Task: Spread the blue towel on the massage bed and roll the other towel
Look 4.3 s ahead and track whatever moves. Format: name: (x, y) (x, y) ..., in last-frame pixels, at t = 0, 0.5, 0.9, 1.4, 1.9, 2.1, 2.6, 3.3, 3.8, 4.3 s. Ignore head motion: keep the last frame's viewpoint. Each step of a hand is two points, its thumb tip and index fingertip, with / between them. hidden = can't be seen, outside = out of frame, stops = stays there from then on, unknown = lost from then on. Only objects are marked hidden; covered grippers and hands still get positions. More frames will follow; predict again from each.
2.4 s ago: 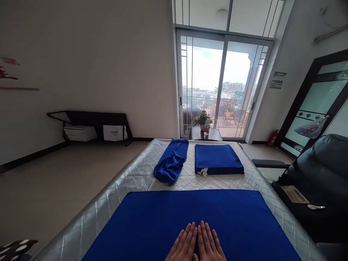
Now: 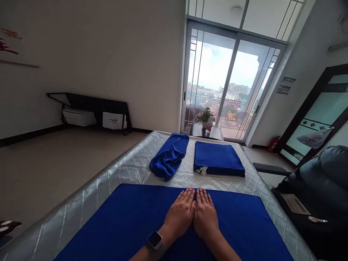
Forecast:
left hand: (194, 205)/(196, 192) (173, 206)/(171, 191) unknown
right hand: (196, 204)/(196, 191) (221, 211)/(222, 196) (261, 215)/(259, 202) (211, 210)/(211, 194) (193, 209)/(194, 193) (193, 208)/(194, 193) (199, 209)/(202, 194) (251, 210)/(254, 202) (238, 209)/(237, 195) (192, 229)/(194, 207)

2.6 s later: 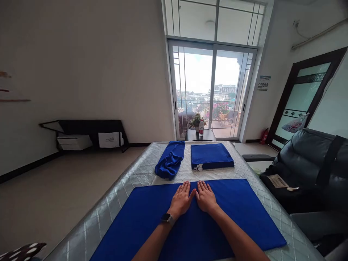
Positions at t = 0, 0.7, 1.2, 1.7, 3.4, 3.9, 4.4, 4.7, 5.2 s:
left hand: (193, 192)/(190, 183) (146, 194)/(145, 186) (162, 188)/(157, 180) (197, 203)/(195, 191) (157, 216)/(156, 199) (198, 238)/(196, 214) (186, 237)/(185, 215) unknown
right hand: (198, 191)/(199, 182) (238, 188)/(240, 182) (226, 186)/(225, 178) (194, 205)/(194, 192) (234, 205)/(235, 193) (192, 230)/(192, 213) (200, 231)/(203, 212) (253, 225)/(254, 212) (258, 226)/(255, 213)

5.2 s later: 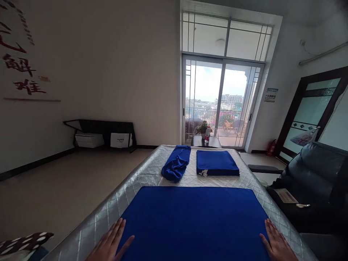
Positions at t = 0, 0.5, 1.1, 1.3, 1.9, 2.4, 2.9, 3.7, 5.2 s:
right hand: (264, 241)/(261, 226) (252, 223)/(249, 213) (201, 198)/(199, 188) (201, 198)/(199, 188) (215, 196)/(217, 187) (247, 198)/(246, 192) (246, 197)/(248, 190) (202, 198)/(200, 189) (249, 201)/(249, 192)

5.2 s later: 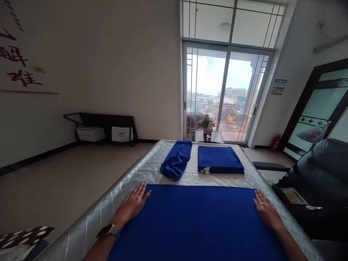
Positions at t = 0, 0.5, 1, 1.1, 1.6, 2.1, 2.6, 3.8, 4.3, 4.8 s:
left hand: (144, 196)/(145, 187) (154, 194)/(153, 185) (202, 213)/(203, 198) stops
right hand: (255, 203)/(255, 193) (248, 201)/(245, 191) (202, 211)/(201, 197) (202, 211)/(201, 197) (202, 210)/(203, 197) (263, 220)/(263, 208) (256, 223)/(256, 208) (236, 238)/(239, 219) (267, 243)/(268, 225) (247, 243)/(249, 223)

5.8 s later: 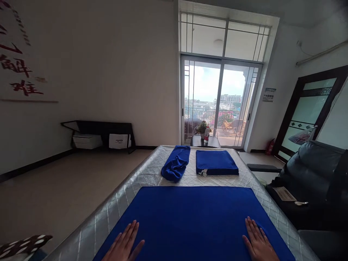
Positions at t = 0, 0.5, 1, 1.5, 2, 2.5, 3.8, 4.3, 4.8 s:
right hand: (243, 240)/(243, 224) (264, 243)/(260, 228) (254, 227)/(253, 213) (202, 215)/(200, 205) (196, 218)/(198, 206) (195, 217)/(198, 205) (195, 221)/(196, 207) (229, 222)/(231, 208) unknown

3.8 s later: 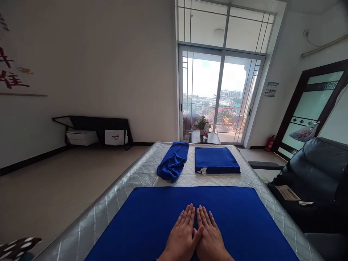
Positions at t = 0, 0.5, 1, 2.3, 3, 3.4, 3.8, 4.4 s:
left hand: (200, 231)/(196, 209) (167, 234)/(163, 212) unknown
right hand: (193, 229)/(195, 212) (232, 229)/(233, 212) unknown

